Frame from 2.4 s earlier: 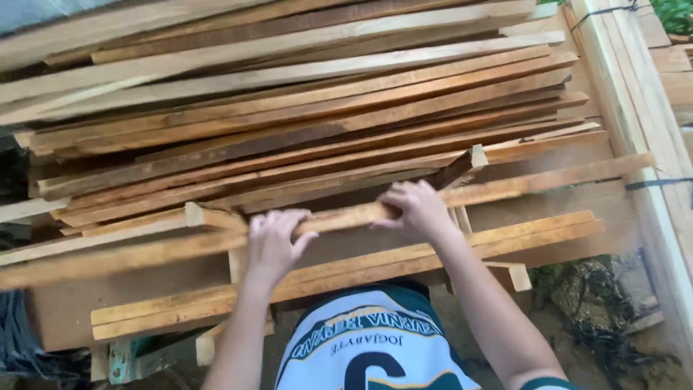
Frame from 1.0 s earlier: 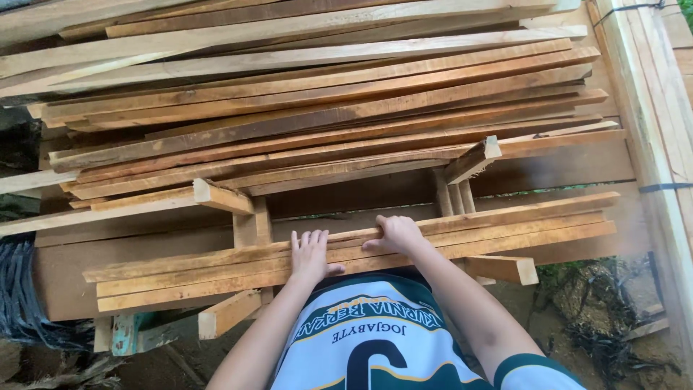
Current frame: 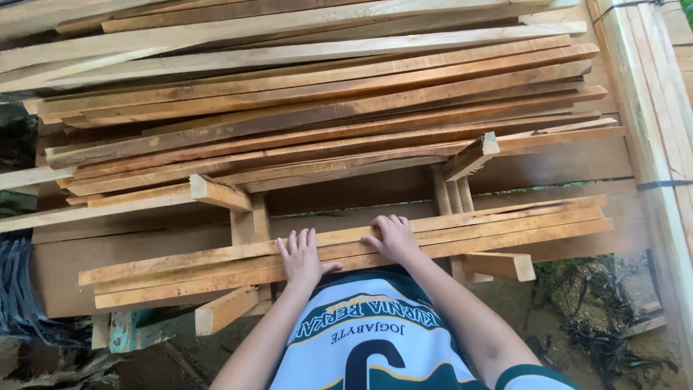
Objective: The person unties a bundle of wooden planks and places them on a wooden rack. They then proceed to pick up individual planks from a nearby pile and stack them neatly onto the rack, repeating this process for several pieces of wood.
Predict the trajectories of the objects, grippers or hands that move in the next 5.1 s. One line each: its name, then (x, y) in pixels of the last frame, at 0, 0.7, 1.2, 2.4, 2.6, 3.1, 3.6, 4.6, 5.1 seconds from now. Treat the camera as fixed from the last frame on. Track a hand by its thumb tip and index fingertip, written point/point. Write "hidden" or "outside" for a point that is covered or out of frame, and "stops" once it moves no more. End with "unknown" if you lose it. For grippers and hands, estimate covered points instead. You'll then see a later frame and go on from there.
orange plank with a split end: (344, 235) (347, 231) (348, 235) (346, 198) stops
reddish plank with a dark side: (321, 113) (321, 113) (321, 113) (321, 113) (325, 127) (343, 130) (345, 214) (345, 234) (345, 234)
left hand: (339, 266)/(312, 230) (340, 264)/(310, 225) (334, 271)/(311, 236) (303, 140)/(289, 112) (292, 147)/(284, 126) (286, 158)/(286, 134) (314, 234)/(311, 217) (335, 272)/(317, 228) (335, 272)/(314, 224)
right hand: (366, 238)/(374, 225) (360, 231)/(363, 221) (359, 240)/(371, 231) (353, 125)/(364, 95) (368, 127)/(370, 114) (386, 145)/(385, 121) (373, 225)/(381, 213) (350, 241)/(368, 229) (359, 236)/(375, 225)

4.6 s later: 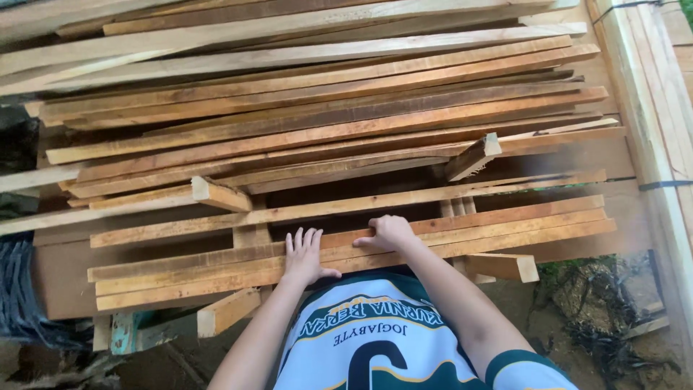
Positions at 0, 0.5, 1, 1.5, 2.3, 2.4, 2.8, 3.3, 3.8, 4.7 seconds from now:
orange plank with a split end: (349, 204) (349, 204) (349, 204) (349, 204) (349, 204) (349, 204) (344, 202) (348, 220) (349, 219) (357, 217)
right hand: (354, 245)/(371, 232) (362, 239)/(379, 228) (361, 240)/(373, 229) (359, 243)/(373, 226) (355, 239)/(372, 231) (354, 240)/(371, 231) (348, 200)/(359, 193) (350, 223)/(364, 214) (353, 226)/(357, 211) (347, 221)/(374, 225)

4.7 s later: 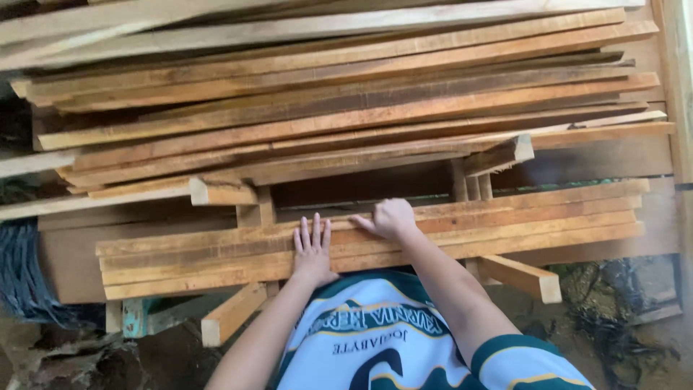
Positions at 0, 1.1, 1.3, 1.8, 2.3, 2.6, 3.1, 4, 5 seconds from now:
right hand: (355, 220)/(383, 223) (363, 271)/(376, 222) (362, 271)/(374, 221) (383, 274)/(387, 211) (392, 268)/(379, 208) (388, 269)/(379, 210) (386, 268)/(378, 210) (368, 260)/(377, 209) (362, 232)/(378, 208)

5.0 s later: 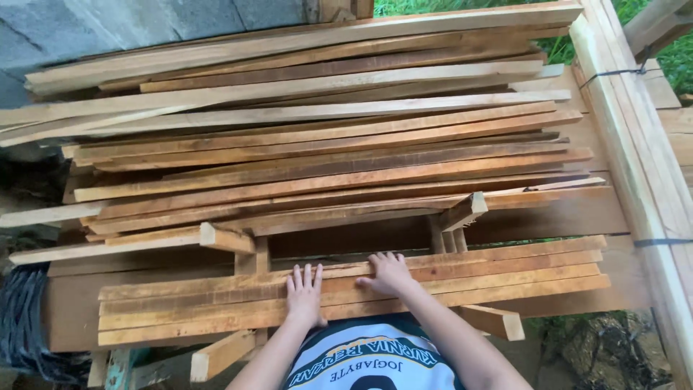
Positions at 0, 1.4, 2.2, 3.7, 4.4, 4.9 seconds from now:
long cream plank: (303, 41) (333, 17) (348, 64) (340, 99) stops
wide pale plank: hidden hidden (334, 34) (338, 76) (332, 167) (332, 167)
dark brown plank with a yellow edge: (341, 65) (341, 65) (341, 65) (341, 65) (341, 65) (339, 81)
left hand: (324, 323)/(318, 263) (283, 48)/(259, 32) (270, 101)/(261, 80) (283, 80)/(278, 62) (295, 108)/(277, 85) (290, 102)/(273, 83)
right hand: (357, 282)/(372, 260) (382, 42)/(400, 11) (417, 93)/(426, 68) (393, 80)/(395, 62) (388, 124)/(395, 97) (390, 99)/(396, 68)

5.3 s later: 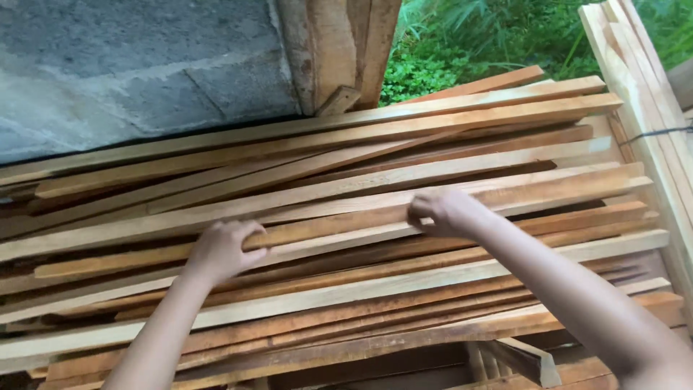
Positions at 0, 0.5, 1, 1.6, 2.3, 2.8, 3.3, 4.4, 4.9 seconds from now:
long cream plank: (341, 241) (341, 241) (341, 241) (341, 241) (348, 287) (348, 295) stops
dark brown plank with a yellow edge: (338, 224) (368, 265) stops
long pale narrow plank: (330, 207) (330, 207) (325, 204) (334, 216) (380, 287) outside outside outside outside
left hand: (266, 251)/(261, 234) (287, 210)/(268, 197) (293, 228)/(272, 213) (282, 239)/(258, 226) (320, 304)/(329, 272) outside/(367, 385) outside outside outside
right hand: (415, 223)/(417, 216) (380, 198)/(394, 173) (382, 206)/(394, 197) (404, 213)/(406, 197) (482, 277)/(462, 249) outside/(451, 374) outside outside outside

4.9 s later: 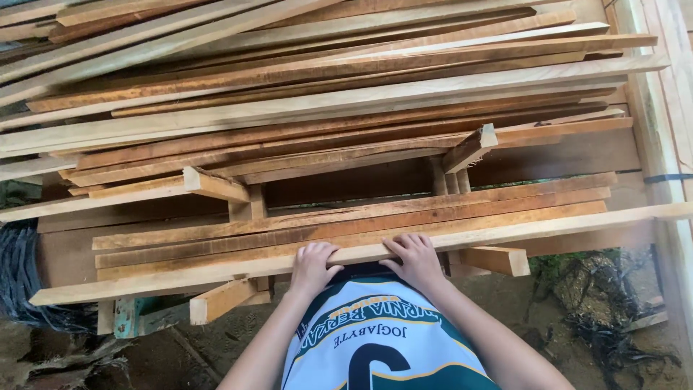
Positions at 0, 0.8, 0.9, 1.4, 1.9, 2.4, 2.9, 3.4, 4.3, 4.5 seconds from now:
long cream plank: (336, 103) (336, 103) (336, 103) (336, 103) (336, 103) (336, 103) (335, 107) (354, 121) (359, 233) (363, 237)
left hand: (339, 269)/(337, 249) (338, 267)/(334, 248) (339, 266)/(335, 247) (338, 265)/(335, 248) (343, 263)/(335, 249) (286, 119)/(283, 105) (271, 128)/(266, 110) (283, 150)/(276, 126) (308, 249)/(303, 232) (316, 257)/(304, 237)
right hand: (385, 262)/(385, 242) (383, 259)/(384, 242) (376, 250)/(382, 230) (356, 215)/(369, 205) (357, 212)/(369, 205) (369, 114)/(380, 82) (386, 117)/(389, 97) (435, 129)/(436, 101) (399, 236)/(402, 220) (397, 240)/(401, 223)

